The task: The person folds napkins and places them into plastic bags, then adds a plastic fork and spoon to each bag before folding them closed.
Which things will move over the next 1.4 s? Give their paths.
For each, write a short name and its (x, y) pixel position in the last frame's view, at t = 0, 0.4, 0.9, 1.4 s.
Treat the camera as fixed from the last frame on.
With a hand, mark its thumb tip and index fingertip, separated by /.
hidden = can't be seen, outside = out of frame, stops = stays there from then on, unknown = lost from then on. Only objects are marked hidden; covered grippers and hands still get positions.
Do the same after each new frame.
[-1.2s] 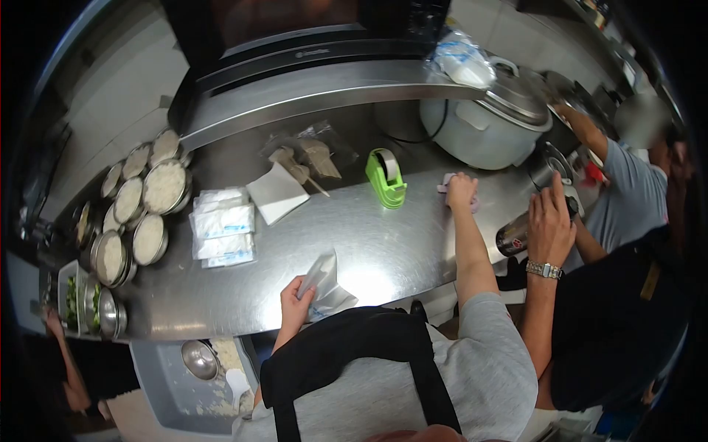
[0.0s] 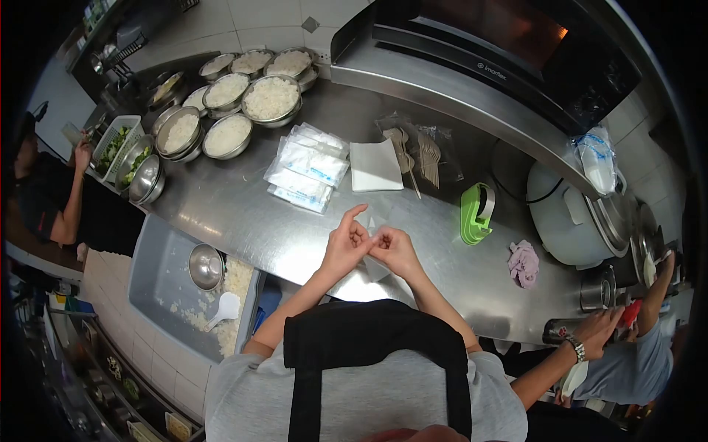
clear plastic bag: (375, 245) (386, 231) (380, 251) (355, 222)
left hand: (370, 237)/(360, 204) (382, 237)/(373, 204) (368, 236)/(370, 226) (334, 203)/(338, 192)
right hand: (368, 243)/(379, 244) (378, 239)/(393, 241) (377, 240)/(388, 237) (368, 211)/(364, 201)

